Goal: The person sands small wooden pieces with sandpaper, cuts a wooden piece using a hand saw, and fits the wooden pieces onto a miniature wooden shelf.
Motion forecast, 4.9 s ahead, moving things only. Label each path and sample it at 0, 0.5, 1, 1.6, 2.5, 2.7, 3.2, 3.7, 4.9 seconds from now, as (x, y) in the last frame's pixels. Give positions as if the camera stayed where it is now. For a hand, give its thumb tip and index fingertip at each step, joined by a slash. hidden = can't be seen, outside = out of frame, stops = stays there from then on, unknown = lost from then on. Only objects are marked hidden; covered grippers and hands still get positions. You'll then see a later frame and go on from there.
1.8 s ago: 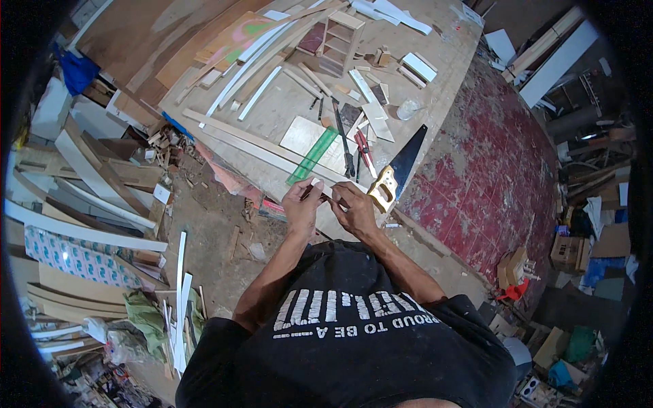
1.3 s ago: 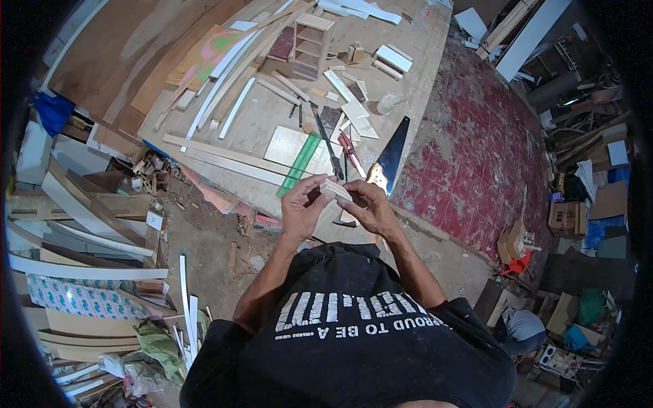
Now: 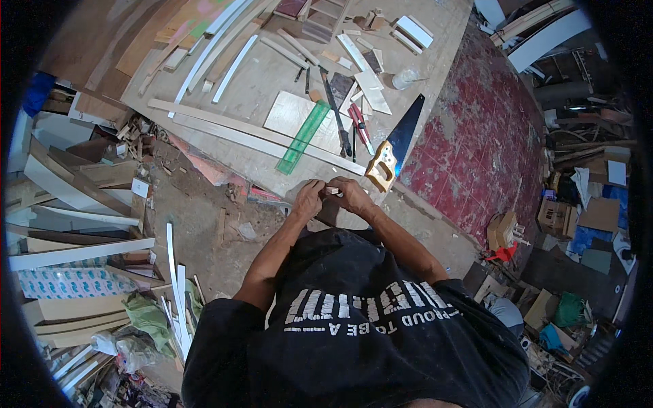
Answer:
bundle of short wooden strips: (332, 191) (333, 182) (346, 169) (354, 184) (317, 177) (286, 203) (244, 223) (260, 142) (319, 160)
black pen: (307, 81) (307, 81) (307, 81) (307, 81) (307, 81) (307, 81) (309, 75) (315, 116) (371, 149)
left hand: (318, 193)/(322, 186) (321, 191)/(321, 184) (341, 183)/(338, 176) (357, 184)/(355, 187) (339, 196)/(333, 195) (307, 209)/(299, 209) (267, 234)/(260, 235) (272, 166)/(267, 163) (324, 190)/(318, 179)
right hand: (331, 197)/(327, 186) (328, 190)/(331, 183) (341, 177)/(351, 177) (362, 202)/(364, 185) (370, 166)/(369, 159) (353, 147)/(353, 144) (309, 89)/(313, 88) (345, 120)/(332, 113) (391, 157)/(379, 149)

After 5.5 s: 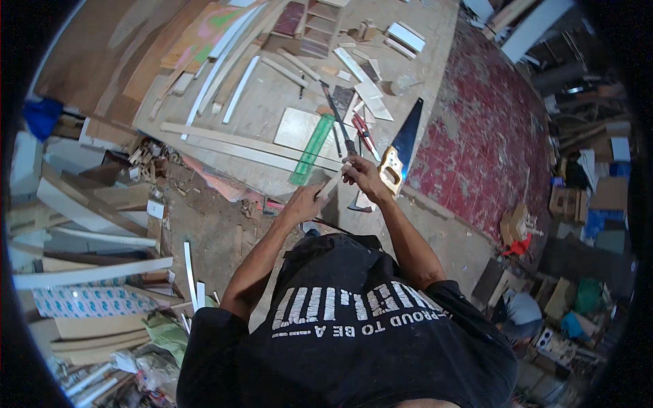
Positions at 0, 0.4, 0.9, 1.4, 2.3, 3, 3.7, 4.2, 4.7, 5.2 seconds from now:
hand saw with yellow handle: (401, 149) (401, 149) (400, 144) (424, 145) (409, 240) (385, 241) (368, 269) (390, 242) (385, 244) (390, 281)
bundle of short wooden strips: (333, 183) (360, 200) (365, 219) (364, 200) (379, 222) (384, 221) (385, 219) stops
black pen: (352, 169) (338, 143) stops
left hand: (326, 199)/(327, 190) (335, 186)/(333, 172) (351, 223)/(354, 216) (362, 205)/(365, 201) (371, 223)/(376, 213) (375, 219)/(377, 210) stops
right hand: (342, 169)/(340, 161) (384, 198)/(382, 195) (382, 182)/(382, 167) (408, 181)/(412, 171) (389, 277)/(392, 272) (366, 268)/(373, 262) (348, 299)/(355, 293) (376, 268)/(382, 261) (372, 269)/(379, 262) (367, 314)/(377, 304)

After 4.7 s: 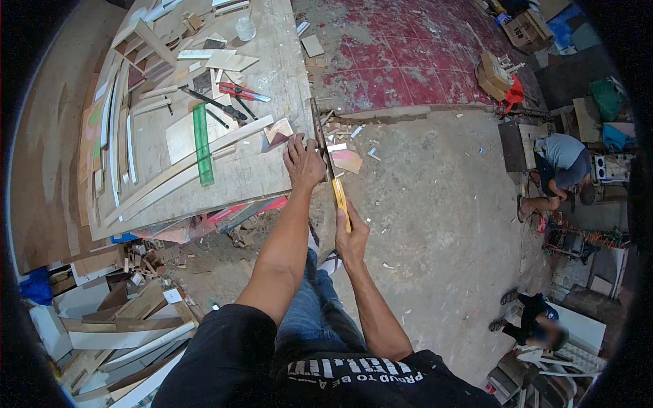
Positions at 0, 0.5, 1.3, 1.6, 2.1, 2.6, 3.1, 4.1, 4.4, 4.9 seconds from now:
hand saw with yellow handle: (332, 171) (358, 208) (333, 169) (331, 170) (334, 171) (368, 198) (336, 187) (333, 175) (330, 174) (328, 158)
right hand: (341, 210)/(347, 197) (366, 268)/(374, 248) (340, 209)/(347, 194) (339, 211)/(346, 196) (343, 211)/(352, 196) (373, 265)/(384, 240) (346, 239)/(355, 218) (339, 225)/(351, 204) (338, 221)/(345, 203) (335, 194)/(343, 174)

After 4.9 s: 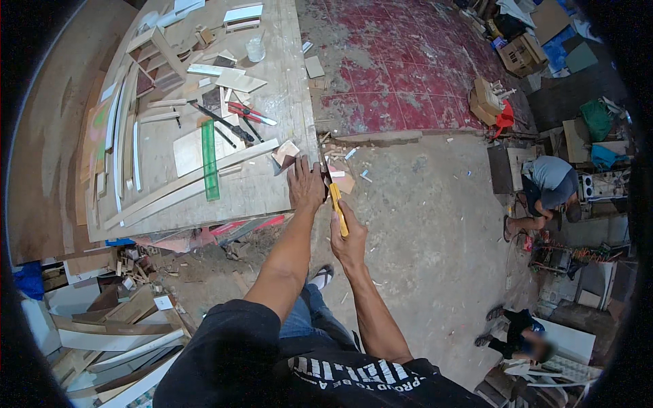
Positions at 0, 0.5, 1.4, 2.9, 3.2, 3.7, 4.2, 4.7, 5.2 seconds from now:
hand saw with yellow handle: (331, 184) (331, 184) (329, 196) (332, 178) (331, 178) (329, 187) (329, 168) (328, 189) (334, 167)
right hand: (335, 215)/(342, 198) (333, 218)/(340, 203) (337, 235)/(341, 220) (340, 215)/(345, 201) (334, 210)/(340, 195) (334, 216)/(339, 200) (329, 191)/(333, 182) (332, 217)/(334, 205) (337, 184)/(341, 177)

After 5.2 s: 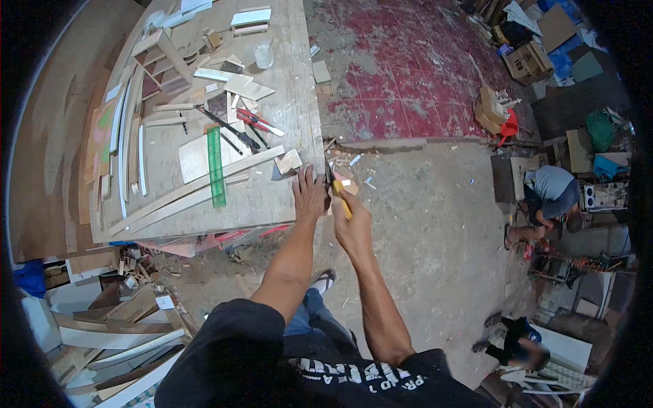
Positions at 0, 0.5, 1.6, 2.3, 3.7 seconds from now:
hand saw with yellow handle: (335, 183) (330, 195) (334, 180) (352, 208) (288, 104)
bundle of short wooden strips: (335, 184) (327, 182) (336, 183) (315, 187) (209, 252)
left hand: (324, 188)/(320, 177) (316, 185)/(311, 175) (324, 188)/(320, 176) (314, 190)/(312, 180) (213, 250)/(209, 248)
right hand: (337, 200)/(341, 192) (336, 218)/(340, 206) (337, 197)/(342, 191) (366, 231)/(366, 224) (295, 149)/(282, 134)

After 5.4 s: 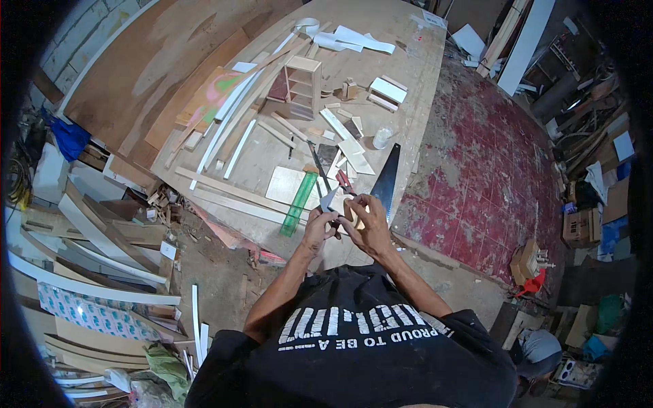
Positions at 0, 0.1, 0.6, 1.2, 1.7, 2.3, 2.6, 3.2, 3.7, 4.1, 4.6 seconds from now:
bundle of short wooden strips: (333, 219) (331, 219) (331, 219) (336, 232) (340, 244) (337, 236) (338, 239) (337, 233) (340, 241) (329, 233) (328, 236)
sanding block with sandpaper: (335, 202) (335, 200) (338, 203) (346, 217) (347, 217) (345, 212) (346, 220) (355, 223) (356, 228) (353, 232) (346, 229)
left hand: (333, 212)/(339, 212) (332, 212)/(338, 210) (319, 202)/(343, 213) (331, 223)/(342, 224) (329, 220)/(342, 232) (332, 218)/(343, 234) (331, 222)/(342, 228) (346, 234)/(344, 223) (350, 241)/(350, 229) (338, 235)/(338, 226) (332, 234)/(334, 228)
right hand: (344, 221)/(350, 203) (343, 216)/(351, 198) (340, 216)/(349, 201) (347, 232)/(347, 220) (355, 227)/(357, 213) (346, 232)/(352, 212) (346, 233)/(352, 219) (358, 228)/(354, 217) (359, 229)/(353, 221) (358, 227)/(349, 225) (346, 220)/(341, 229)

